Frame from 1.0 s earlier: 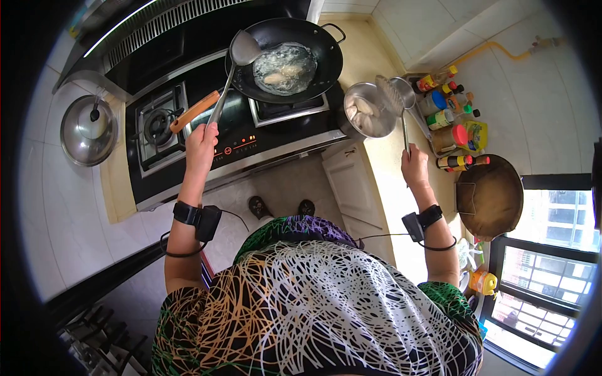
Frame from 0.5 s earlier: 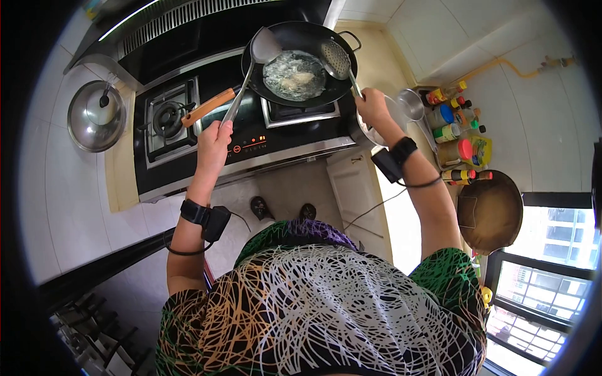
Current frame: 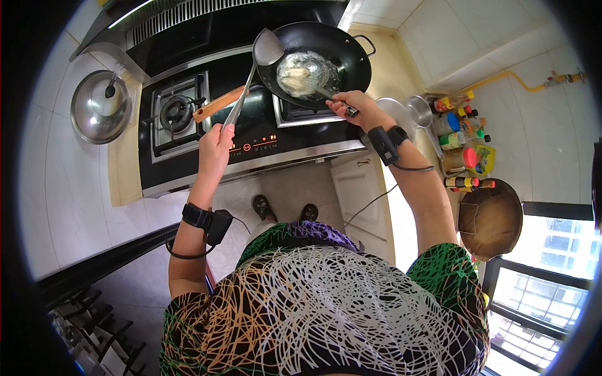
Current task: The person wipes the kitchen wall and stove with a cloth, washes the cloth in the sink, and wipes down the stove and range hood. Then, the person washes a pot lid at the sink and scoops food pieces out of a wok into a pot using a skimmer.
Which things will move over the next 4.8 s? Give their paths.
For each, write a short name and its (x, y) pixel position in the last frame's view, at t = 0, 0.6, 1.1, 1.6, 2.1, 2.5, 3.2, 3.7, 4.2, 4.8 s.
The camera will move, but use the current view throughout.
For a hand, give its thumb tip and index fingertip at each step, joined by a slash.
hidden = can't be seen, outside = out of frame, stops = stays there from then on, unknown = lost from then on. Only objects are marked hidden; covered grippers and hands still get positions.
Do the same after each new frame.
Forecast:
steel wok spatula: (251, 75) (251, 77) (259, 76) (344, 108) (349, 130) (352, 132) (366, 135) stops
perforated steel skimmer: (318, 88) (317, 80) (339, 83) (421, 137) (379, 143) (378, 134) (387, 132) stops
pale food pieces: (297, 71) (288, 62) (316, 60) (407, 112) hidden hidden hidden hidden hidden hidden
left hand: (231, 125)/(230, 138) (231, 123)/(231, 136) (236, 120)/(238, 133) (299, 145)/(296, 159) (334, 146)/(333, 156) (334, 148)/(330, 155) (303, 148)/(304, 157) (248, 170)/(250, 170) (229, 174)/(231, 177) (261, 180)/(262, 182)
right hand: (333, 97)/(330, 103) (330, 91)/(324, 96) (361, 97)/(350, 101) (427, 162)/(420, 163) (402, 148)/(386, 157) (388, 136)/(381, 148) (407, 149)/(385, 148) (320, 167)/(315, 167) (308, 162)/(303, 162) (369, 173)/(366, 174)

